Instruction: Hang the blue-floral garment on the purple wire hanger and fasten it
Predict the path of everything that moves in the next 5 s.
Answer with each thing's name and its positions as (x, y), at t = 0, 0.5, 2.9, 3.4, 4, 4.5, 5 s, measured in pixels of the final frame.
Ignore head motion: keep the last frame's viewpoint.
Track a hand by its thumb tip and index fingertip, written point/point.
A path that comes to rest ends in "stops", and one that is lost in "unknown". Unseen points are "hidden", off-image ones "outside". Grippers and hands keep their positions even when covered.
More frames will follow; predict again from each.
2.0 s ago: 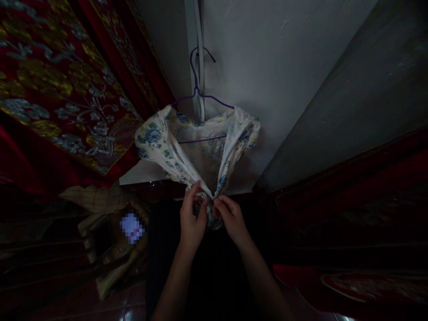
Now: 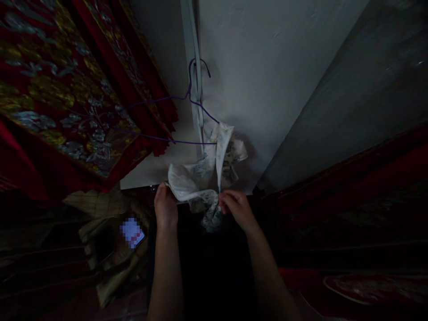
white garment with blue floral print: (209, 177) (204, 211) (203, 166) (206, 155) (152, 232) (208, 172) (195, 174)
purple wire hanger: (182, 114) (182, 114) (192, 101) (157, 98) (170, 153) (223, 98) (203, 104)
left hand: (166, 183)/(168, 184) (197, 188)/(202, 187) (152, 113)/(155, 131) (160, 111)/(158, 116) (211, 124)/(227, 124) (160, 161)/(179, 165) (181, 187)/(176, 179)
right hand: (217, 193)/(219, 205) (198, 215)/(195, 200) (263, 124)/(240, 130) (278, 80)/(238, 65) unknown

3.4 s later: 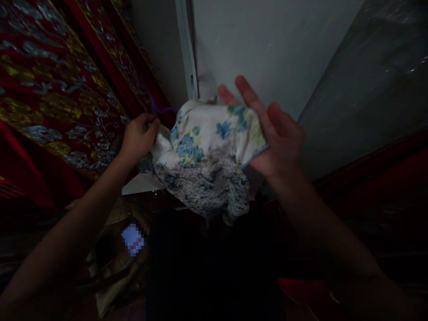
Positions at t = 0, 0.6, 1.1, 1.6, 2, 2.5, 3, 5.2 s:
white garment with blue floral print: (204, 162) (148, 240) (206, 178) (194, 180) (192, 181) (193, 181) (194, 174) (195, 216)
purple wire hanger: (157, 109) (168, 162) (220, 107) (200, 114) stops
left hand: (160, 121)/(159, 124) (206, 134)/(222, 135) (160, 168)/(179, 172) (181, 194)/(176, 185) (186, 215)/(187, 203) (188, 219)/(193, 207) (209, 219)/(202, 204) (174, 200)/(178, 203)

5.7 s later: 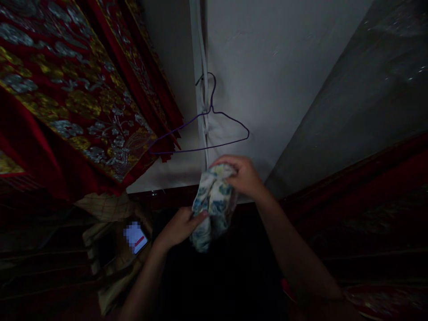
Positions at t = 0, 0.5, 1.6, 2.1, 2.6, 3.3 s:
white garment with blue floral print: (213, 203) (213, 191) (231, 175) (226, 172) (213, 171) (253, 144)
purple wire hanger: (209, 125) (209, 125) (221, 109) (213, 108) (209, 111) (249, 77)
left hand: (205, 207)/(207, 213) (186, 194)/(179, 205) (183, 137)/(190, 131) (167, 126)/(165, 125) (167, 131)/(167, 133) (185, 120)/(186, 115)
right hand: (219, 176)/(214, 170) (231, 154)/(233, 159) (277, 143)/(288, 119) (282, 137)/(275, 146) unknown

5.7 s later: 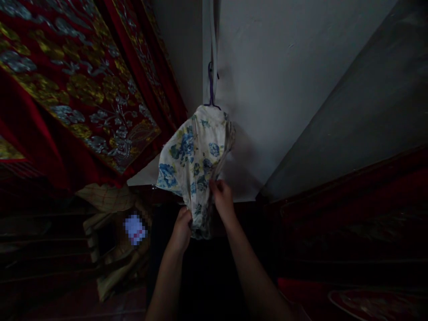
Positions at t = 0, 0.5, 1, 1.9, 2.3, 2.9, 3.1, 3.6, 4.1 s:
white garment with blue floral print: (197, 165) (197, 169) (210, 166) (205, 164) (213, 171) (202, 171) (216, 175) (231, 187) (219, 183)
left hand: (196, 212)/(197, 212) (185, 203)/(172, 196) (218, 208)/(221, 205) (215, 193)/(214, 194) (219, 133)/(218, 132) (146, 176)/(148, 173) (172, 185)/(176, 188) (221, 197)/(223, 196) (200, 199)/(204, 198)
right hand: (211, 180)/(215, 190) (223, 201)/(225, 212) (219, 198)/(218, 210) (218, 116)/(218, 131) (218, 127)/(219, 141) (207, 195)/(209, 206) (207, 201)/(211, 212) (225, 199)/(211, 198) (226, 141)/(221, 135)

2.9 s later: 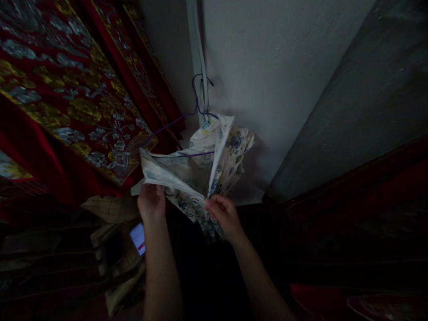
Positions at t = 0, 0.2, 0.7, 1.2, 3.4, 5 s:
white garment with blue floral print: (201, 177) (214, 179) (228, 191) (217, 187) (211, 173) (199, 169)
purple wire hanger: (196, 118) (196, 118) (196, 118) (196, 118) (195, 109) (207, 96)
left hand: (146, 185)/(148, 182) (172, 192)/(176, 195) (218, 201)/(221, 201) (200, 204)/(204, 203) (167, 127)/(166, 134) (180, 180)/(180, 174)
right hand: (205, 200)/(209, 211) (206, 206)/(211, 217) (223, 203)/(211, 202) (221, 145)/(216, 140) (290, 107)/(261, 121) (241, 143)/(250, 114)

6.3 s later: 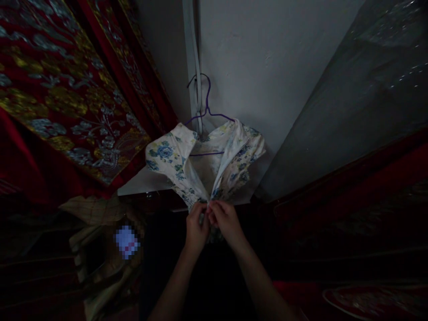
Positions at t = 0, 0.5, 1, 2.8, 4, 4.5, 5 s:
white garment with blue floral print: (205, 169) (213, 177) (205, 166) (203, 182) (217, 178) (222, 164) (189, 239)
purple wire hanger: (207, 115) (207, 115) (207, 115) (207, 115) (201, 112) (217, 93) (192, 159)
left hand: (208, 210)/(212, 213) (207, 175)/(208, 163) (145, 121)/(146, 123) (161, 175)/(160, 178) (169, 127)/(166, 116) (166, 117)/(168, 115) (206, 173)/(203, 174)
right hand: (209, 198)/(209, 211) (208, 130)/(208, 147) (214, 165)/(214, 177) (231, 150)/(235, 154) unknown

